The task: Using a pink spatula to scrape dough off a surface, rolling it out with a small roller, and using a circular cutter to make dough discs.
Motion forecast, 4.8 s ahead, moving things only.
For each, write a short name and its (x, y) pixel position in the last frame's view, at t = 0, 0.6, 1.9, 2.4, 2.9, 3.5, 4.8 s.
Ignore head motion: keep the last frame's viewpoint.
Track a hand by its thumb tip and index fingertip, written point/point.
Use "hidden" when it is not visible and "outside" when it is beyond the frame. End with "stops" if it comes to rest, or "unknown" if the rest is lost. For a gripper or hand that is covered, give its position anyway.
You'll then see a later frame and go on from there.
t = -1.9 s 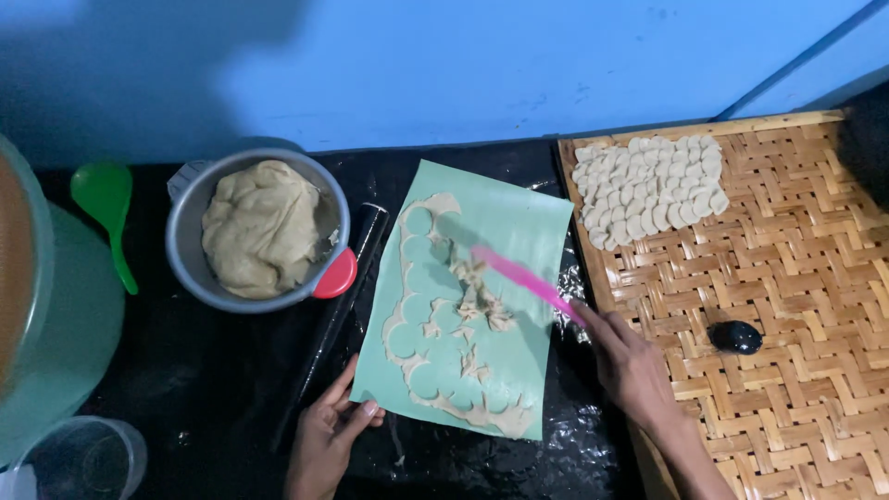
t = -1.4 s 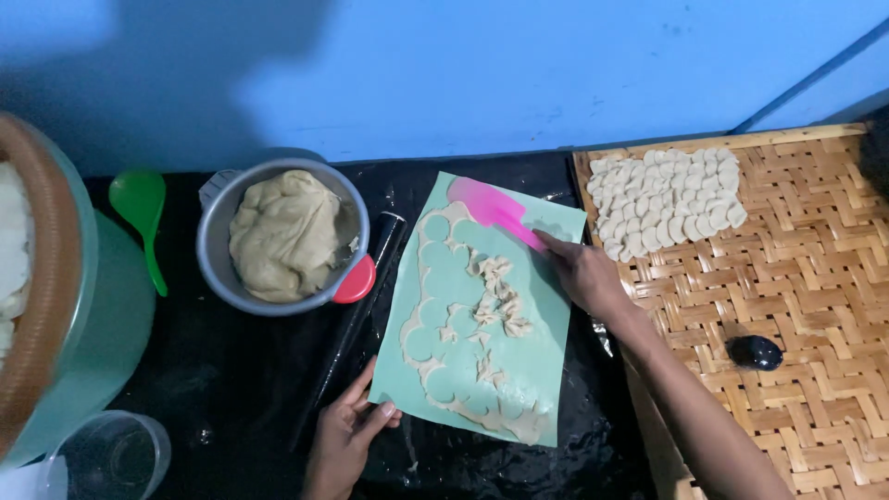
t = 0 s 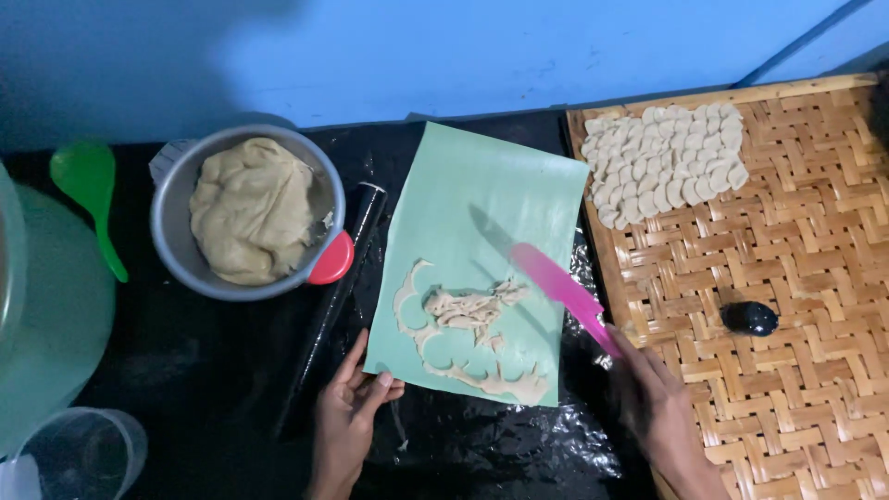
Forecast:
pink spatula: (572, 297) (599, 329) (525, 311) (533, 379) (449, 307) (588, 294) (512, 303)
light green plastic mat: (479, 267) (500, 245) (482, 248) stops
small piece of dough: (469, 310) (464, 291) (472, 284) (476, 287) (473, 279) (478, 277) (468, 310)
left hand: (389, 373)/(369, 333) (376, 350)/(399, 342) (395, 354)/(424, 346) (397, 354)/(424, 349) (401, 355)/(427, 355) (398, 356)/(423, 349) (389, 357)/(419, 362)
right hand: (618, 376)/(613, 333) (639, 404)/(638, 366) (561, 386)/(554, 346) (604, 462)/(576, 388) (506, 380)/(482, 327) (614, 356)/(616, 327) (593, 335)/(550, 299)

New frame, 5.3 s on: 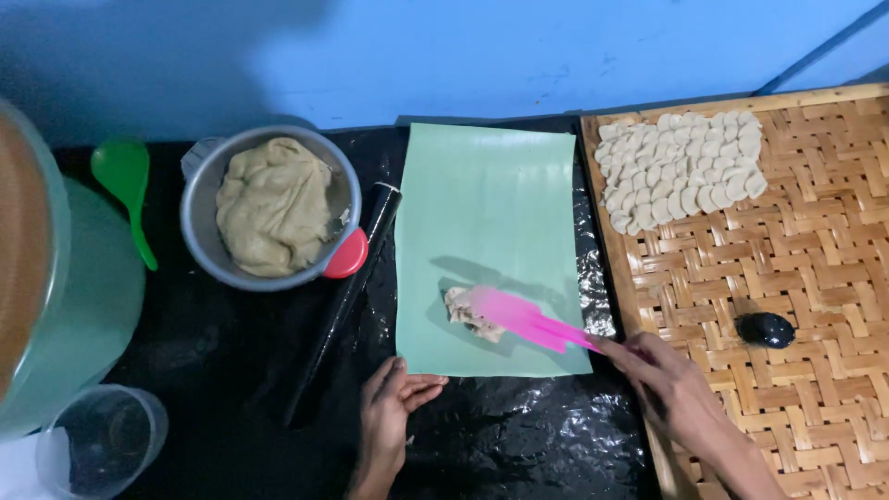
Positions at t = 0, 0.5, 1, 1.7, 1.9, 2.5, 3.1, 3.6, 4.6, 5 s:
pink spatula: (545, 328) (553, 360) (560, 347) (562, 344) (659, 284) (650, 278) stops
small piece of dough: (472, 314) (470, 314) (466, 322) (473, 335) (473, 335) (473, 335) (476, 335) (478, 334) (472, 319) (480, 323)
black rolling pin: (343, 301) (343, 301) (343, 301) (343, 301) (343, 301) (384, 297) (477, 339) (483, 325) (495, 352) (493, 339)
left hand: (396, 358)/(427, 367) (393, 368)/(420, 383) (393, 378)/(417, 398) (381, 384)/(402, 405) (346, 364)/(338, 381) (368, 363)/(335, 331) (433, 359)/(444, 317) (460, 317)/(439, 264) (453, 378)/(452, 330) (465, 350)/(444, 289)
right hand: (635, 379)/(598, 339) (640, 406)/(612, 365) (632, 380)/(618, 363) (620, 391)/(613, 376) (683, 364)/(679, 343) (671, 351)/(686, 324) (526, 350)/(530, 303) (526, 307)/(531, 264) (538, 365)/(547, 324) (534, 334)/(543, 285)

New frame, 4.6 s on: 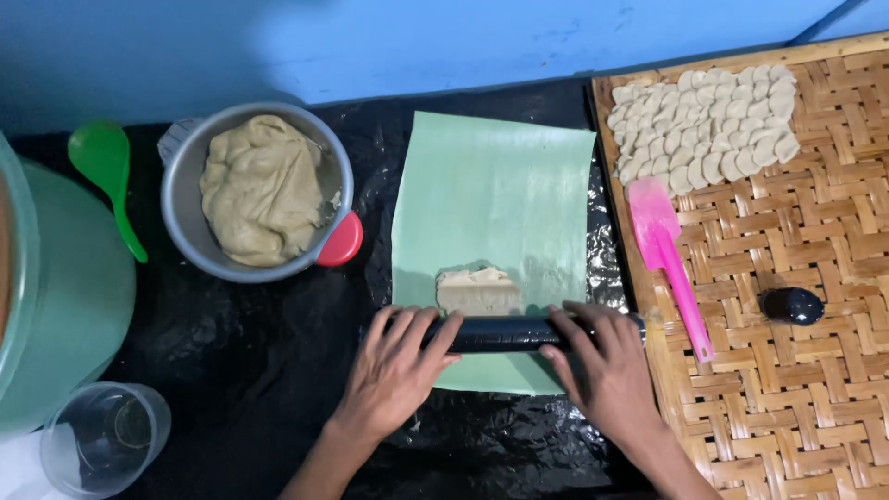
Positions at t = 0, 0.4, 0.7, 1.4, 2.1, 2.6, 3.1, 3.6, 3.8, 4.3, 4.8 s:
small piece of dough: (478, 299) (486, 303) (489, 308) (485, 298) (490, 309) (489, 299) (490, 292) (482, 286) (483, 284) (483, 292) (484, 282)
black rolling pin: (500, 333) (499, 319) (500, 294) (499, 318) (498, 282) (500, 258) (503, 239) (494, 317) (494, 308) (496, 254) (496, 307)
left hand: (455, 360)/(455, 312) (469, 332)/(447, 269) (471, 269)/(444, 208) (467, 339)/(452, 282) (455, 304)/(453, 261) (475, 236)/(454, 183) (473, 263)/(469, 214) (460, 342)/(456, 299) (469, 318)/(447, 260) (477, 196)/(449, 142) (466, 322)/(447, 263)
right hand: (545, 349)/(556, 307) (542, 317)/(553, 265) (541, 258)/(562, 210) (539, 319)/(559, 272) (528, 287)/(539, 244) (538, 223)/(546, 181) (566, 177)/(562, 173) (526, 334)/(539, 298) (528, 310)/(540, 263) (542, 194)/(565, 150) (534, 317)/(564, 267)

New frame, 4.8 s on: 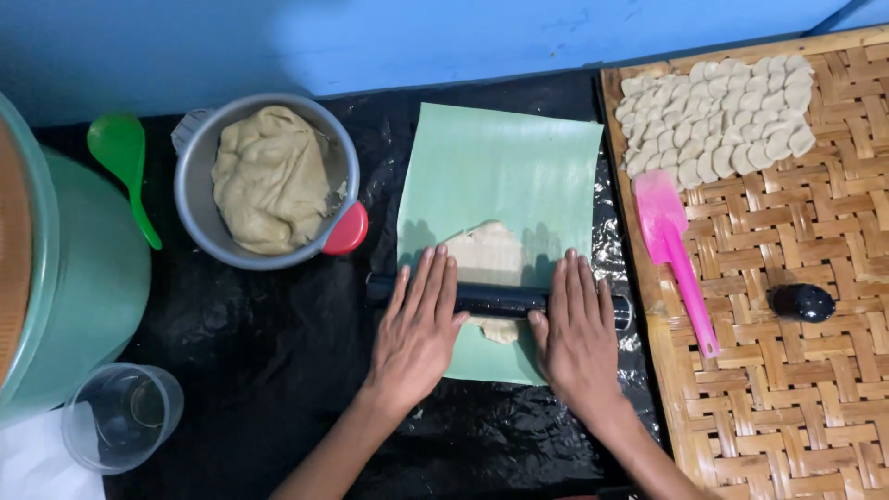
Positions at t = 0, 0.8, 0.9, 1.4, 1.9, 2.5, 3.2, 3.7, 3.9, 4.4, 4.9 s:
light green plastic mat: (497, 243) (497, 243) (497, 243) (497, 243) (497, 243) (497, 243) (495, 250) (497, 269) stops
small piece of dough: (485, 276) (487, 289) (491, 288) (484, 288) (483, 292) (494, 291) (487, 299) (489, 318) (489, 321) (496, 321) (487, 316)
black rolling pin: (497, 301) (494, 326) (498, 312) (492, 337) (490, 366) (500, 323) (496, 372) (495, 388) (499, 394) (499, 347) (493, 352)
left hand: (467, 317)/(447, 258) (474, 326)/(459, 273) (475, 293)/(458, 243) (454, 358)/(460, 312) (455, 387)/(457, 339) (482, 300)/(457, 238) (454, 398)/(448, 357) (459, 414)/(461, 375) (462, 420)/(464, 380) (483, 326)/(455, 266) (479, 370)/(459, 311)
right hand: (535, 312)/(566, 261) (543, 332)/(551, 291) (548, 299)/(559, 260) (540, 354)/(558, 308) (542, 380)/(554, 337) (547, 293)/(571, 243) (546, 422)/(549, 413) (555, 437)/(556, 419) (552, 416)/(556, 380) (543, 328)/(556, 277) (538, 345)/(567, 291)

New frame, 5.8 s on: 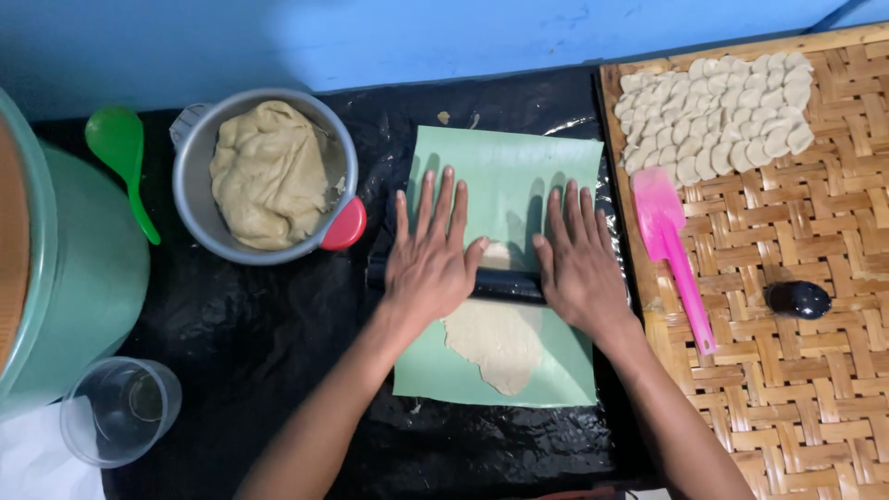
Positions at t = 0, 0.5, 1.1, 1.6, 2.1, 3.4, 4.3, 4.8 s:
small piece of dough: (495, 318) (489, 312) (492, 315) (490, 307) (495, 316) (495, 300) stops
black rolling pin: (499, 283) (497, 321) (499, 264) (503, 229) (503, 223) (495, 193) (493, 232) (490, 273)
left hand: (483, 241)/(457, 183) (453, 340)/(452, 309) (483, 226)/(461, 171) (483, 180)/(469, 158) (481, 247)/(470, 197) (485, 195)/(466, 160) (482, 256)/(445, 190) (467, 297)/(447, 251)
right hand: (540, 239)/(559, 192) (530, 335)/(554, 293) (529, 238)/(545, 193) (543, 161)/(558, 130) (551, 170)/(555, 149) (540, 133)/(553, 112) (531, 201)/(561, 150) (533, 288)/(551, 238)

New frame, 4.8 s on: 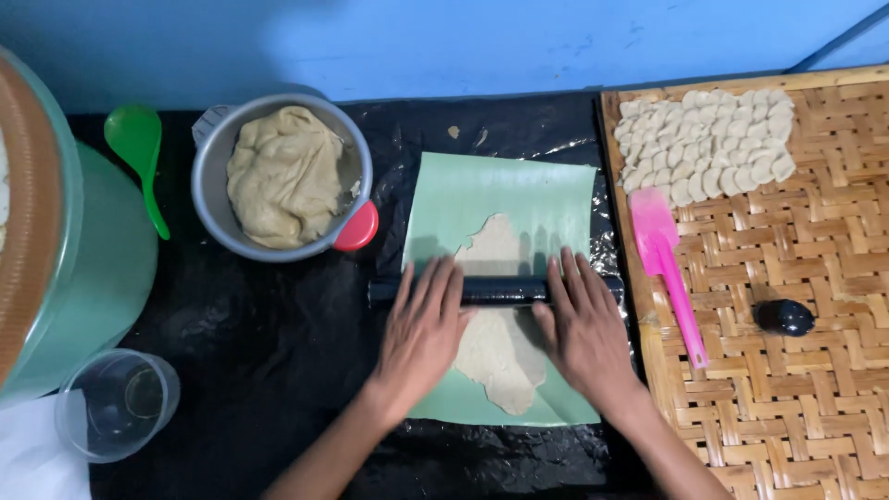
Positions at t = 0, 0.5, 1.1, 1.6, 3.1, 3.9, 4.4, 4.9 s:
light green plastic mat: (499, 286) (499, 286) (500, 270) (487, 216) (487, 221) (508, 279) (514, 294) (525, 303)
small piece of dough: (497, 317) (501, 311) (493, 295) (481, 240) (485, 259) (500, 308) (509, 327) (509, 327)
black rolling pin: (496, 290) (502, 290) (500, 319) (494, 270) (454, 255) (368, 253) stops
black round cutter: (785, 317) (785, 317) (785, 317) (785, 317) (785, 317) (785, 317) (785, 317) (657, 298)
left hand: (473, 313)/(455, 267) (481, 309)/(462, 253) (464, 347)/(467, 303) (463, 293)/(463, 247) (424, 322)/(400, 286) (367, 292)/(333, 274) (424, 278)/(407, 255) (447, 227)/(421, 217)
right hand: (538, 307)/(556, 259) (543, 302)/(569, 252) (547, 414)/(556, 405) (536, 267)/(549, 245) (564, 360)/(555, 339) (595, 431)/(578, 403) (776, 328)/(837, 310) (639, 298)/(663, 284)

